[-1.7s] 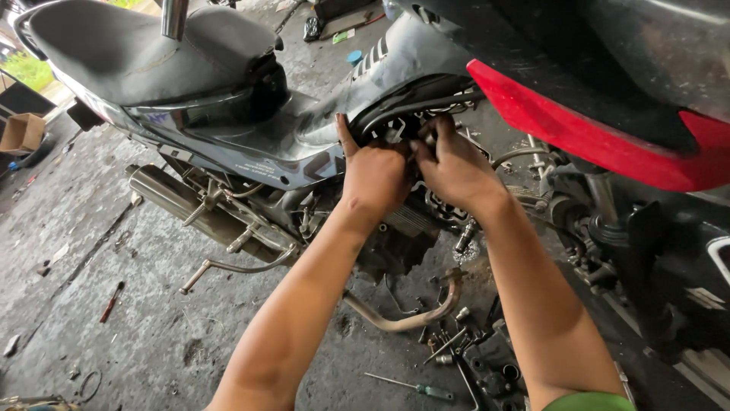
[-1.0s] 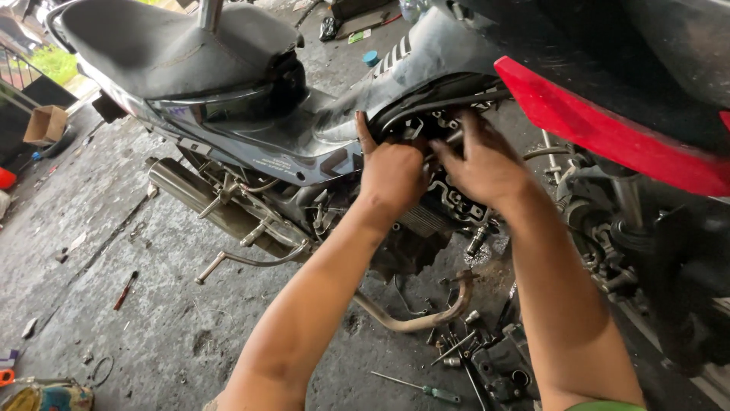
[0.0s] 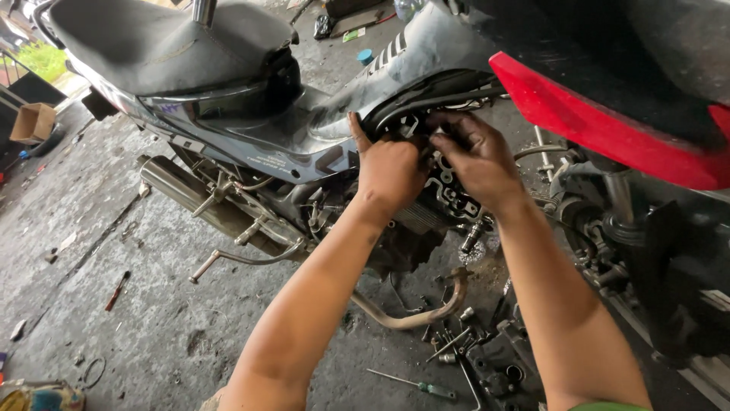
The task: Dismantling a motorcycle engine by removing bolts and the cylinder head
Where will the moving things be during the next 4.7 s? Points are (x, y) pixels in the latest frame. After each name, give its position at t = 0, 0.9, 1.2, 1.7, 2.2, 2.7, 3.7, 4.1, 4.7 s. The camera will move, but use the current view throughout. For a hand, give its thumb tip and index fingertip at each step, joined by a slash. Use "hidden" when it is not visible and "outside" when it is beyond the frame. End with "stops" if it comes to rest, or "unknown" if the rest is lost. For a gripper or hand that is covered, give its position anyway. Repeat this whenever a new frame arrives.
long steel bolt: (438, 134) hidden hidden hidden (425, 150) (422, 182) (416, 261) (507, 285) (522, 278)
left hand: (426, 175)/(412, 167) (418, 162)/(407, 135) (428, 174)/(412, 156) (418, 172)/(409, 169) (422, 182)/(407, 164) (387, 236)/(382, 228) (367, 211)/(370, 201) (410, 257)/(413, 251) (440, 281)/(445, 285)
right hand: (425, 137)/(432, 122) (425, 126)/(450, 118) (433, 131)/(444, 119) (456, 132)/(461, 117) (424, 151)/(438, 151) (440, 126)/(442, 124) (409, 210)/(408, 214) (500, 275)/(502, 288) (502, 285)/(512, 281)

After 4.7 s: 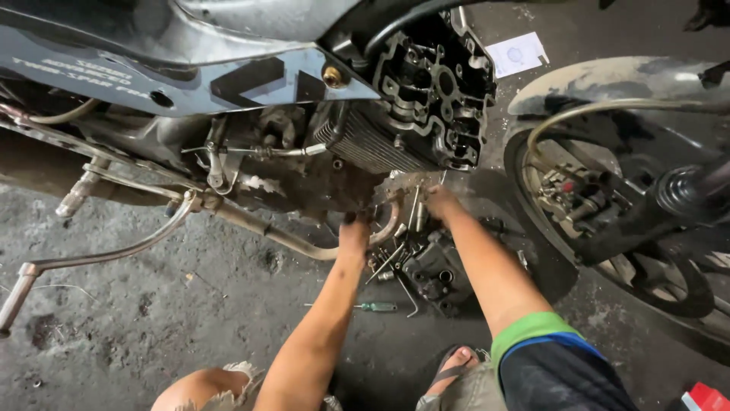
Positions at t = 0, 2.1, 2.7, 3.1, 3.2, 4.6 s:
finned metal cylinder head: (420, 108) (407, 138) (427, 148) (430, 156) (429, 148) (425, 136)
left hand: (366, 210)/(369, 211) (319, 117)/(326, 117) (314, 112)/(320, 115) (357, 171)/(354, 158) (354, 150)/(340, 143) (365, 96)/(389, 112)
right hand: (422, 199)/(428, 192) (479, 97)/(472, 102) (517, 109)/(485, 116) (512, 115)/(480, 121) (512, 112)/(480, 119) (515, 108)/(486, 112)

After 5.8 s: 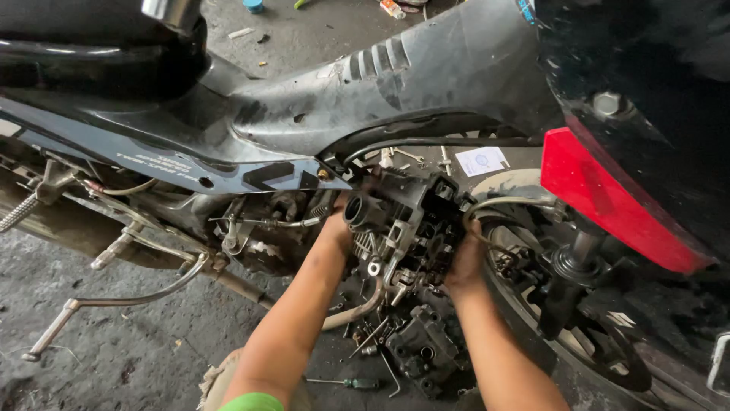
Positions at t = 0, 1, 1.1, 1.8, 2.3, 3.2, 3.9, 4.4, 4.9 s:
finned metal cylinder head: (406, 231) (414, 214) (415, 214) (415, 241) (385, 298) (387, 332) (391, 336) (389, 334) (379, 348)
left hand: (359, 197)/(363, 192) (364, 212)/(358, 225) (369, 206)/(364, 222) (364, 220)/(367, 219) (332, 313)/(356, 298) (319, 333)/(341, 336) (326, 321)/(353, 327) (299, 302)/(355, 307) (293, 296)/(345, 315)
right hand: (471, 209)/(457, 211) (472, 204)/(455, 208) (470, 203)/(457, 205) (466, 228)/(456, 224) (474, 279)/(462, 267) (491, 310)/(469, 300) (478, 309)/(464, 300) (493, 314)/(479, 301) (454, 336)/(443, 292)

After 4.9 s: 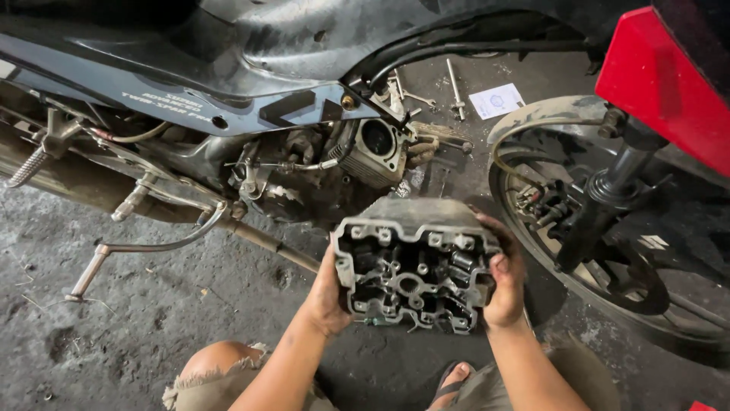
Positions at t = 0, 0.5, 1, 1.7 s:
finned metal cylinder head: (413, 268) (418, 267) (414, 250) (416, 249)
left hand: (325, 224)/(376, 242) (321, 237)/(362, 248) (336, 246)/(368, 253) (335, 248)/(355, 250)
right hand: (491, 251)/(475, 215) (489, 264)/(486, 223) (489, 276)/(498, 188) (491, 227)/(457, 228)

